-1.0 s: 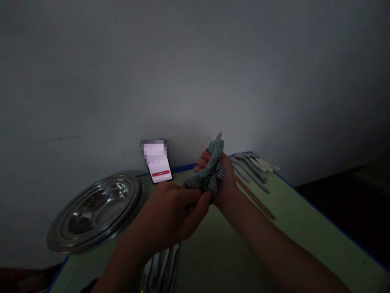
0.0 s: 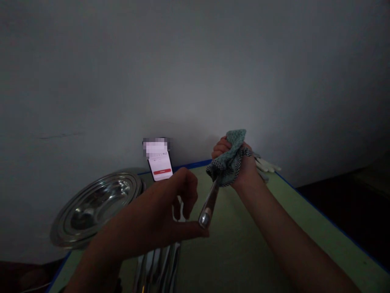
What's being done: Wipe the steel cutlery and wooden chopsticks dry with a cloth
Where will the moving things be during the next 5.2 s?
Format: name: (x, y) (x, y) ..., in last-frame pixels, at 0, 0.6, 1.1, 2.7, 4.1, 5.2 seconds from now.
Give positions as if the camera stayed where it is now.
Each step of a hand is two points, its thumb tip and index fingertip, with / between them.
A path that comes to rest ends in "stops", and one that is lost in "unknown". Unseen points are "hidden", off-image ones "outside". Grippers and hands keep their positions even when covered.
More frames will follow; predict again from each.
grey-green knitted cloth: (230, 160) (202, 162) hidden (214, 163) (210, 165) (210, 163)
steel table knife: (218, 182) (209, 161) (205, 176) (209, 185) stops
left hand: (203, 228)/(191, 205) (198, 192)/(191, 205) (192, 199)/(185, 229) (210, 203)/(206, 208) (212, 204)/(212, 206) (211, 204)/(213, 205)
right hand: (232, 136)/(234, 143) (210, 144)/(207, 143) unknown

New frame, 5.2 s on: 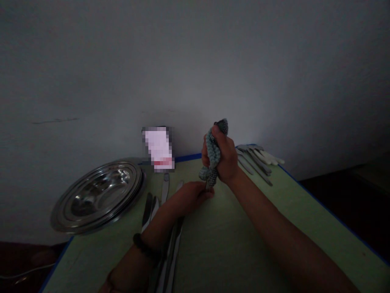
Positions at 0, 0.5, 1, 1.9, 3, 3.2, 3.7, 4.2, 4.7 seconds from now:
grey-green knitted cloth: (213, 153) (214, 157) (216, 159) (216, 149) (194, 148) (188, 149) (181, 140) (193, 140) (196, 141)
steel table knife: (211, 175) (213, 173) (215, 158) (216, 153) (200, 144) (194, 145) (185, 137) (198, 146) (187, 157)
left hand: (211, 195)/(212, 196) (211, 192)/(209, 195) (208, 183)/(204, 192) (204, 171)/(201, 186) (189, 163)/(185, 173) (180, 162)/(175, 183) (165, 152)/(164, 163) (176, 158)/(178, 170) (166, 184)/(161, 189)

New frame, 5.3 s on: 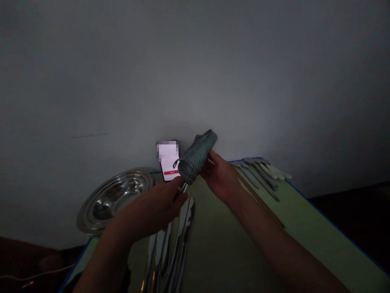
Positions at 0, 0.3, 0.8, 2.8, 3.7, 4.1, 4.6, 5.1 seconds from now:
grey-green knitted cloth: (197, 156) (199, 162) (228, 154) hidden (213, 167) (205, 174) (211, 198) (210, 204)
steel table knife: (193, 171) (194, 174) (211, 177) (216, 175) (207, 190) (205, 167) (179, 177) (181, 182)
left hand: (188, 196)/(188, 192) (191, 197)/(189, 196) (194, 202)/(192, 206) (189, 208)/(191, 211) (195, 213)/(185, 203) (191, 193)/(177, 190) (171, 171)/(166, 187) unknown
right hand: (210, 151)/(205, 152) (205, 155)/(204, 153) (235, 147)/(228, 145) unknown

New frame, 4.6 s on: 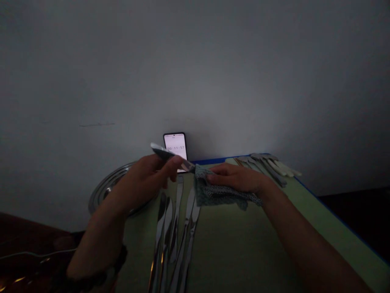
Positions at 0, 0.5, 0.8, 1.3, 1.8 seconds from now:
grey-green knitted cloth: (221, 189) (221, 195) (247, 182) (263, 182) (247, 194)
steel table knife: (189, 166) (191, 171) (191, 164) (209, 171) (211, 182)
right hand: (204, 178)/(202, 188) (203, 184)/(193, 186) (231, 175)/(228, 183) (247, 178)/(243, 184) (229, 189)/(229, 195)

